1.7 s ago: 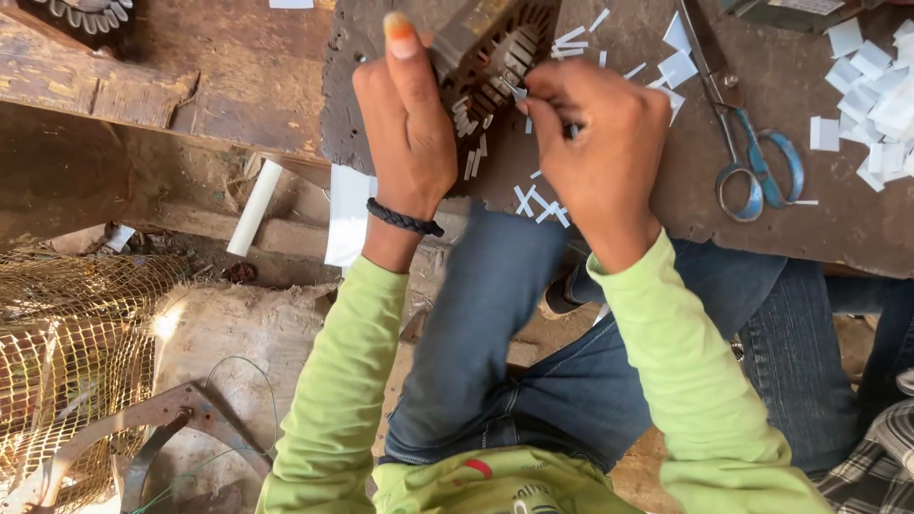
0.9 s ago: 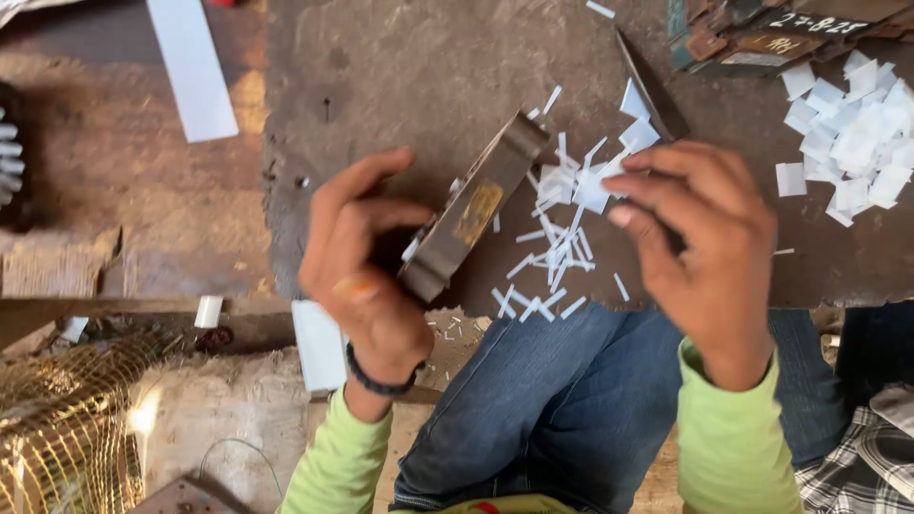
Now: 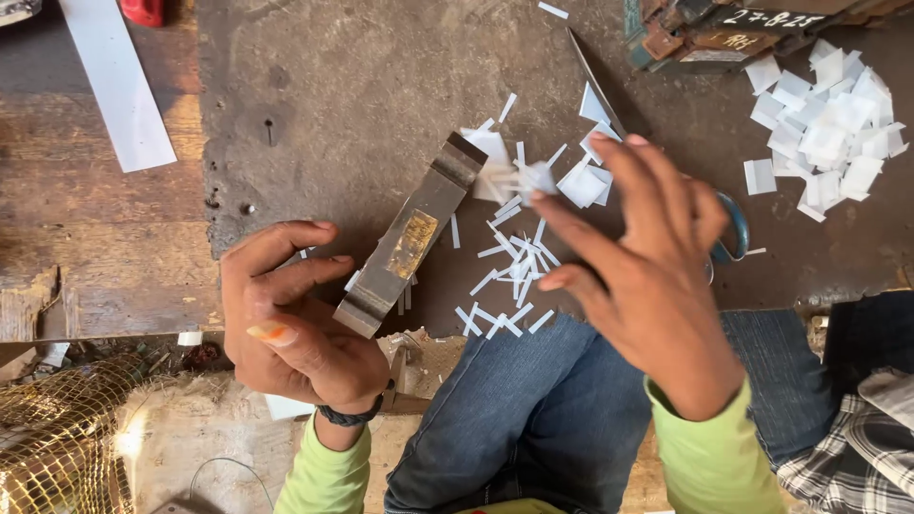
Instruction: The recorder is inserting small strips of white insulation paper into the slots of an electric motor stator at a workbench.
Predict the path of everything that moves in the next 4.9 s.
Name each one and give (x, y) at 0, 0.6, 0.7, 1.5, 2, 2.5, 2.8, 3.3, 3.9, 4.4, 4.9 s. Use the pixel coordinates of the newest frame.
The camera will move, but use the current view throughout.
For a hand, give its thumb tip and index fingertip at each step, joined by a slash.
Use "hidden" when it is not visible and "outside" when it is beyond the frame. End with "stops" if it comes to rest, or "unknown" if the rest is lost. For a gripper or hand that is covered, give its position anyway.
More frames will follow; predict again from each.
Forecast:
metal motor stator core: (411, 236) (411, 236) (411, 236) (411, 236) (411, 236) (433, 240) (391, 277) (389, 286) (374, 299) (374, 318) (375, 324)
white insulation paper piece: (590, 186) (595, 204) (622, 208) (540, 358) (554, 364) (441, 317) (408, 332) (404, 332) (405, 348) hidden hidden
left hand: (264, 320)/(338, 260) (241, 343)/(308, 276) (272, 424)/(323, 344) (521, 351)/(523, 340) (528, 369)/(532, 342) (427, 302)/(459, 239) (342, 403)/(387, 300) (336, 449)/(381, 322) (365, 444)/(337, 274) (365, 471)/(312, 283) (374, 451)/(298, 263)
right hand: (537, 278)/(533, 204) (621, 210)/(604, 205) (647, 196)/(636, 190) (590, 326)/(558, 327) (557, 322)/(546, 320) (447, 302)/(445, 278) (426, 312)/(418, 301) (417, 315)/(418, 303) (421, 322)/(421, 296) (401, 301)/(435, 273) (398, 324)/(417, 221)

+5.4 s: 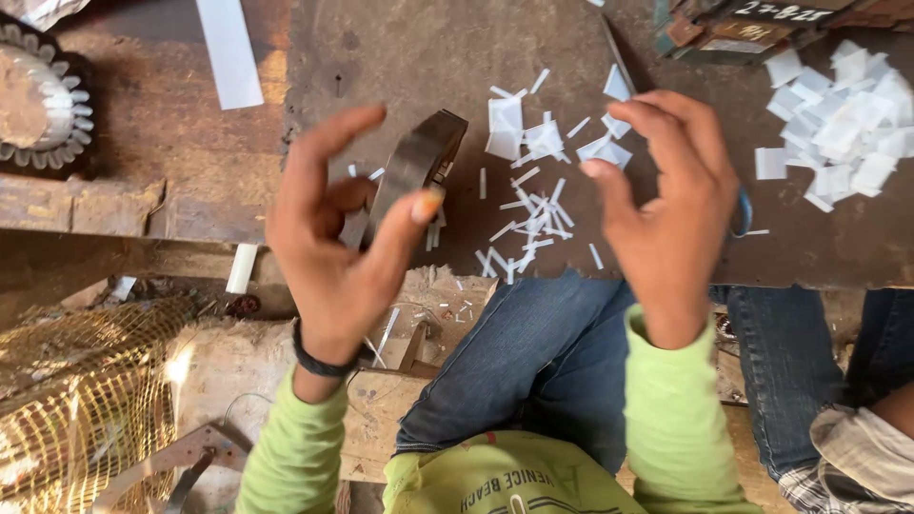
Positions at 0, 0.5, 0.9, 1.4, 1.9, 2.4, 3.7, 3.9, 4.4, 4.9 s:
metal motor stator core: (417, 171) (460, 138) (434, 166) (434, 166) (434, 166) (434, 166) (438, 154) (437, 115) (468, 106) (467, 106)
white insulation paper piece: (603, 153) (603, 153) (603, 153) (603, 153) (589, 275) (562, 231) (450, 182) (452, 158) (470, 146) (468, 151)
left hand: (433, 192)/(372, 124) (482, 86)/(422, 29) (444, 131)/(336, 36) (542, 284)/(551, 278) (538, 276)/(547, 260) (543, 239)/(545, 224) (382, 139)/(422, 177) (355, 108)/(389, 165) (394, 88)/(426, 95) (403, 102)/(434, 77)
right hand: (587, 165)/(619, 119) (524, 185)/(511, 154) (637, 163)/(625, 114) (581, 199)/(550, 159) (578, 298)/(600, 280) (579, 227)/(592, 210) (466, 186)/(461, 167) (471, 163)/(466, 146) (477, 145)/(480, 135) (485, 155)/(496, 119)

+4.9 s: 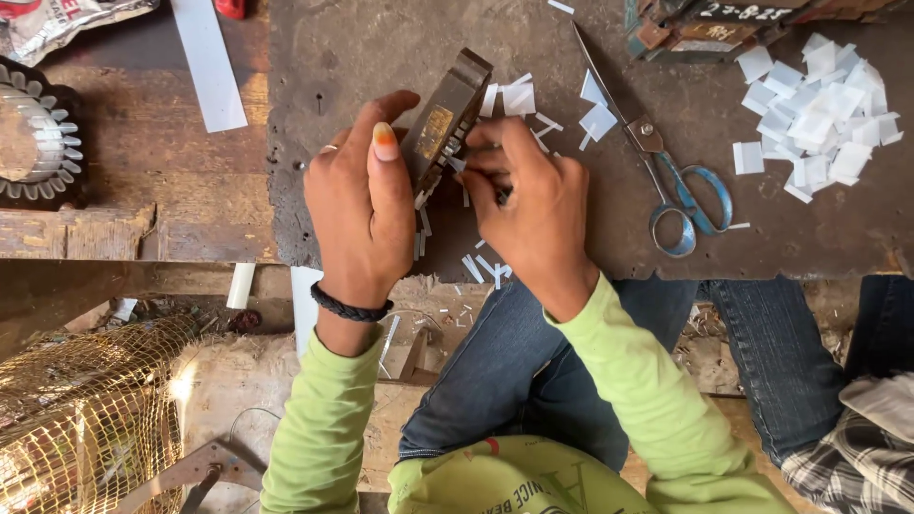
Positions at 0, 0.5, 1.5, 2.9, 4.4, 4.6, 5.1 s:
white insulation paper piece: (597, 121) (595, 176) (592, 268) (468, 199) hidden hidden hidden
white insulation paper piece: (591, 89) (591, 89) (591, 89) (591, 89) (591, 89) (591, 89) (569, 160)
left hand: (379, 127)/(413, 99) (385, 130)/(403, 71) (570, 288)/(563, 250) (478, 95)/(491, 73) (419, 134)/(450, 115) (440, 128)/(473, 109) (472, 105)/(493, 88)
right hand: (470, 169)/(477, 135) (476, 149)/(529, 80) (604, 261)/(611, 256) (479, 204)/(479, 182) (466, 157)/(516, 116) (621, 132)/(677, 94) (562, 205)/(572, 183)

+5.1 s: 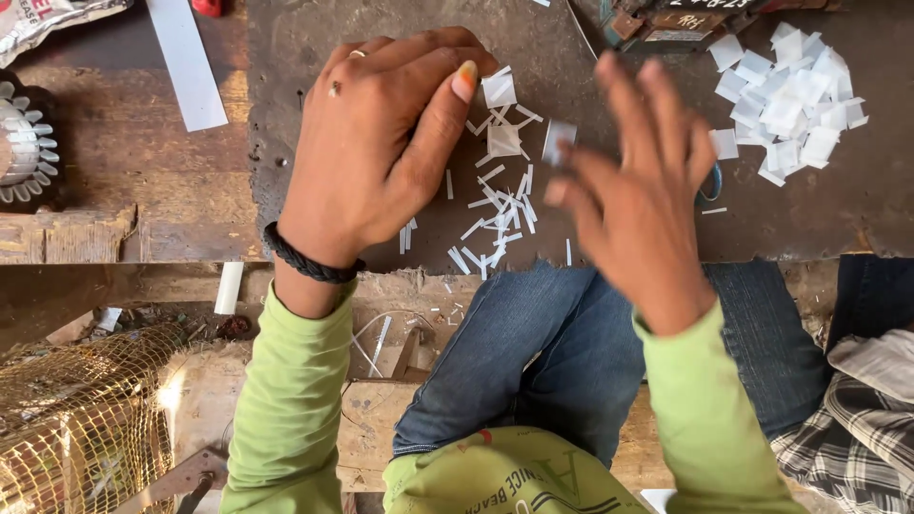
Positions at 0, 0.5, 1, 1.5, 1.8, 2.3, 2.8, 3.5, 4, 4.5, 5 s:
metal motor stator core: (437, 124) (432, 129) (432, 129) (432, 129) (432, 129) (431, 121) (458, 90) (468, 86) (450, 119) (436, 164) (436, 164)
white insulation paper piece: (558, 141) (575, 261) (520, 234) (493, 240) (494, 241) (478, 163) (462, 130) (462, 136) hidden hidden hidden
white insulation paper piece: (503, 140) (503, 140) (503, 140) (503, 140) (503, 140) (503, 140) (503, 140) (503, 140) (503, 140) (514, 191) (524, 239)
left hand: (463, 76)/(483, 62) (510, 273)/(512, 242) (507, 248)/(509, 232) (478, 247)/(487, 242) (455, 245)/(468, 227) (362, 119)/(415, 153) (423, 51)/(427, 121) (459, 58)/(436, 53) (437, 70)/(415, 159) (418, 118)/(382, 107) (508, 248)/(507, 231)
right hand: (551, 188)/(561, 166) (591, 251)/(587, 247) (536, 220)/(540, 222) (527, 236)/(493, 199) (510, 234)/(502, 217) (488, 165)/(483, 143) (479, 136)/(475, 118) (474, 124)/(495, 104) (540, 123)/(539, 102) (529, 148)/(523, 139) (544, 227)/(536, 214)

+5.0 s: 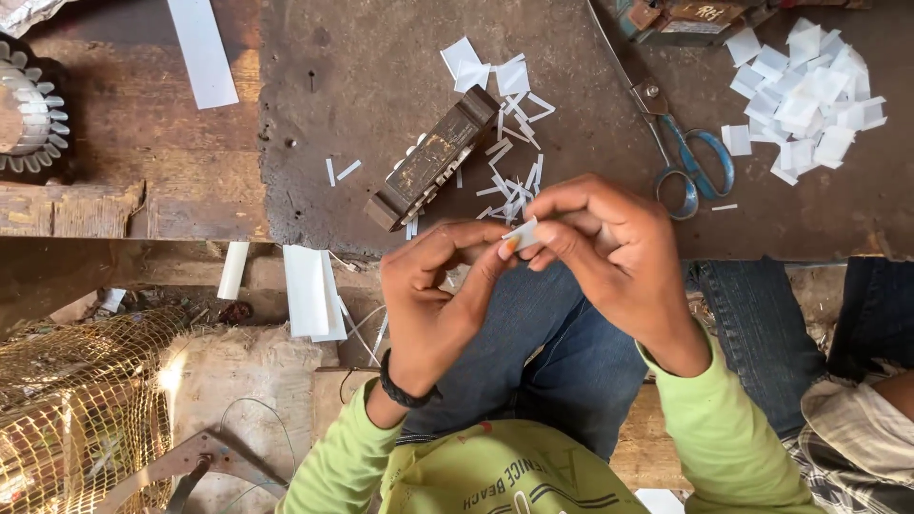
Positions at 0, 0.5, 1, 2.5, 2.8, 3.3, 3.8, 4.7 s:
white insulation paper piece: (521, 237) (514, 260) (484, 263) hidden hidden hidden hidden hidden
white insulation paper piece: (511, 77) (511, 77) (511, 77) (511, 77) (503, 86) (568, 254) (538, 265) (501, 227)
left hand: (505, 245)/(504, 229) (502, 261)/(508, 251) (463, 269)/(472, 259) (373, 190)/(389, 213) (349, 193)/(381, 167) (473, 300)/(472, 286) (526, 276)/(526, 260) (369, 231)/(387, 195)
right hand: (542, 225)/(534, 212) (537, 235)/(528, 240) (498, 256)/(494, 243) (498, 122)/(517, 94) (521, 139)/(501, 99) (568, 264)/(569, 262) (557, 247)/(558, 247) (513, 228)/(513, 212)

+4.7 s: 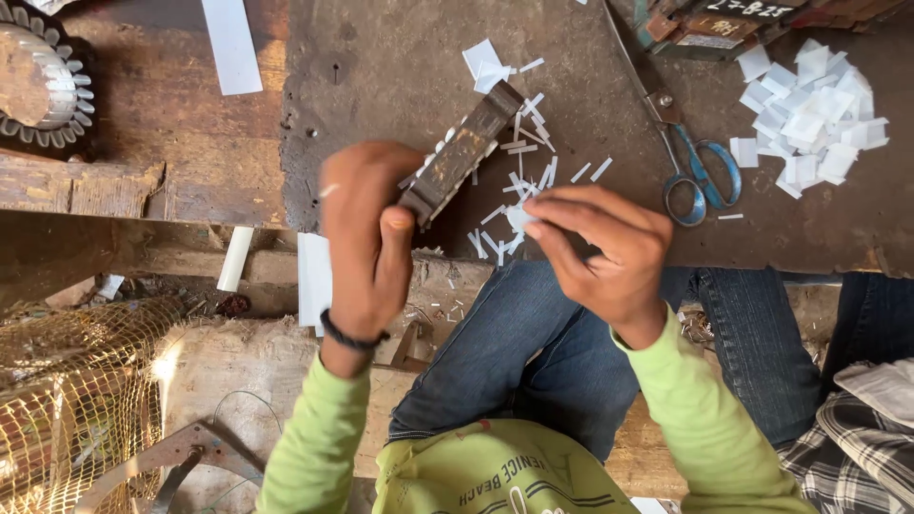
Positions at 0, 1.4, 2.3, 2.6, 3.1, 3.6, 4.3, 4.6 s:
metal motor stator core: (460, 154) (478, 121) (464, 169) (464, 169) (464, 169) (464, 169) (457, 156) (459, 151)
white insulation paper piece: (491, 79) hidden (586, 230) (604, 236) (563, 255) (539, 272) (488, 188) (484, 179)
left hand: (406, 202)/(417, 174) (440, 99)/(429, 160) (444, 106)/(415, 100) (544, 316)/(540, 300) (549, 267)/(549, 255) (520, 276)/(526, 274) (392, 181)/(402, 163) (392, 180)/(394, 145)
right hand: (531, 217)/(534, 201) (500, 114)/(549, 69) (580, 251)/(588, 241) (622, 227)/(628, 224) (579, 240)/(582, 242) (549, 281)/(536, 251) (503, 193)/(501, 177) (496, 187)/(499, 171)

